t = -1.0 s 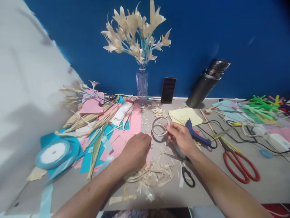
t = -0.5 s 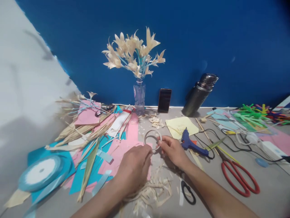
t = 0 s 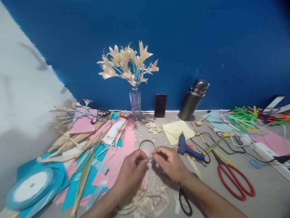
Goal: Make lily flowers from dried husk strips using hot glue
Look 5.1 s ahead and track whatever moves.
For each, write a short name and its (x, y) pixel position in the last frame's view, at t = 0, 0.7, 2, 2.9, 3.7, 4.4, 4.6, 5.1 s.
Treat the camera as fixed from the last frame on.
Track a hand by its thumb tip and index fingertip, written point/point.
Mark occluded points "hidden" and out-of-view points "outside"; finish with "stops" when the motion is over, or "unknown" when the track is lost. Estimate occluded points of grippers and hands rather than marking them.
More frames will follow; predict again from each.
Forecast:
small dried husk petal: hidden hidden (156, 121) (146, 150) (148, 155) (147, 155) (140, 155) (145, 156)
left hand: (148, 160)/(147, 164) (151, 165)/(150, 168) (148, 158)/(144, 161) (144, 153)/(140, 153) (149, 158)/(147, 156) (147, 154)/(145, 158) (144, 154)/(142, 155) (140, 152)/(142, 155)
right hand: (154, 155)/(153, 159) (152, 160)/(152, 166) (155, 122)/(158, 124) (150, 150)/(150, 147) (152, 153)/(151, 155) (152, 153)/(150, 151) (153, 152)/(151, 153) (148, 156)/(148, 159)

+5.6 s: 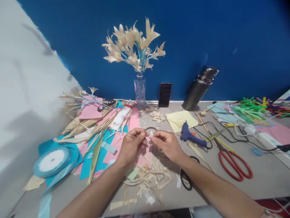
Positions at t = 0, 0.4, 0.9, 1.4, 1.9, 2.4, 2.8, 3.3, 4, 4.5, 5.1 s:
blue hot glue gun: (189, 135) (189, 135) (188, 133) (189, 133) (230, 122) (219, 129) (214, 128) (215, 130) (214, 130) (214, 130) (195, 132)
small dried husk petal: (151, 136) (151, 140) (161, 131) (172, 123) (176, 119) (183, 120) (183, 121) (183, 122) (184, 123) (184, 123) (187, 122)
left hand: (149, 134)/(147, 135) (151, 137)/(151, 138) (163, 132)/(161, 133) (171, 122)/(173, 122) (175, 118)/(174, 119) (184, 120)/(181, 122) (186, 121)/(180, 122) (186, 121)/(180, 123) (185, 122)/(180, 124) (186, 122)/(180, 124) (189, 122)/(183, 122)
right hand: (150, 139)/(152, 142) (150, 139)/(149, 142) (192, 137)/(195, 136) (192, 139)/(192, 131) (232, 123)/(221, 129) (218, 135)/(204, 138) (213, 135)/(201, 139) (214, 137)/(203, 140) (211, 137)/(205, 143) (209, 137)/(207, 145) (197, 138)/(196, 133)

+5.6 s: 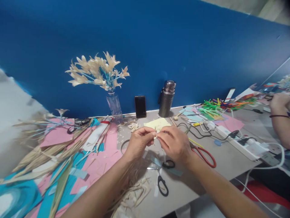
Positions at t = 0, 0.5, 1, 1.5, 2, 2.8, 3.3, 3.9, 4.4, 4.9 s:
small dried husk petal: (156, 134) (157, 135) (161, 134) (160, 135) (160, 137) (157, 137) (160, 137) (100, 156) (114, 153) (115, 158)
left hand: (158, 133)/(154, 133) (158, 135)/(156, 134) (163, 139)/(161, 139) (163, 138)/(160, 141) (163, 140)/(160, 142) (151, 134)/(154, 136) (155, 136)/(155, 139) (109, 153)/(104, 162) (114, 151)/(111, 157) (115, 157)/(114, 162)
right hand: (159, 136)/(156, 136) (169, 127)/(167, 129) (164, 129)/(164, 131) (164, 130)/(164, 133) (164, 132)/(162, 134) (164, 142)/(162, 143) (161, 139)/(161, 141) (157, 156)/(158, 162) (112, 155)/(120, 155) (110, 158)/(120, 161)

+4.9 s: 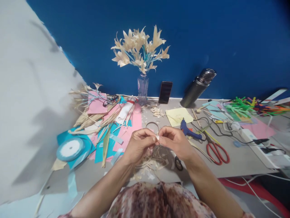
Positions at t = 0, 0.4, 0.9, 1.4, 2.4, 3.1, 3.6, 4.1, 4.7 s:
small dried husk petal: (157, 138) (164, 146) (168, 155) (173, 162) (171, 151) (169, 142) (167, 139) stops
left hand: (159, 138)/(155, 140) (163, 148)/(160, 150) (165, 151)/(166, 153) (171, 157)/(174, 157) (166, 153)/(166, 156) (164, 146)/(165, 150) (162, 142)/(166, 146) (160, 142)/(164, 147) (162, 142)/(164, 148)
right hand: (156, 138)/(159, 141) (159, 147)/(161, 146) (162, 148)/(165, 149) (167, 154)/(172, 154) (172, 147)/(174, 150) (168, 147)/(168, 147) (168, 145)/(165, 143) (167, 146)/(165, 144) (168, 143)/(167, 143)

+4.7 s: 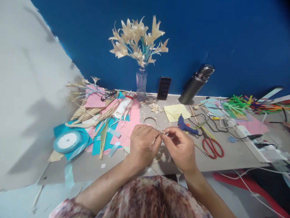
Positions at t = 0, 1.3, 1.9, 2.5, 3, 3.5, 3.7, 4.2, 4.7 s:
small dried husk petal: (163, 133) (148, 119) (155, 128) (150, 127) (148, 126) (146, 123) (144, 121) (144, 125) (150, 133)
small dried husk petal: hidden hidden hidden hidden (152, 104) (156, 101) (156, 104) (160, 124) (164, 132)
left hand: (159, 134)/(160, 140) (147, 121)/(146, 123) (155, 126)/(155, 129) (150, 125)/(149, 128) (148, 125)/(146, 128) (146, 122)/(145, 126) (146, 120)/(145, 123) (150, 128)/(148, 131) (151, 133)/(149, 135)
right hand: (164, 135)/(163, 135) (159, 117)/(160, 121) (160, 126)/(159, 127) (169, 109)/(169, 111) (155, 106)/(152, 106) (157, 101)/(157, 102) (157, 105)/(157, 104) (161, 128)/(158, 117) (165, 131)/(160, 125)

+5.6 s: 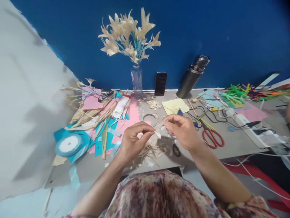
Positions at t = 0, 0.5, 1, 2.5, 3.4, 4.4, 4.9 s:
small dried husk petal: (163, 127) (157, 130) (157, 130) (160, 124) (160, 124) (161, 130) (159, 130)
right hand: (163, 124)/(162, 125) (159, 131)/(158, 133) (158, 131)/(157, 133) (158, 128)/(160, 132) (158, 128)/(159, 132) (162, 131)/(162, 132) (160, 131)/(159, 132)

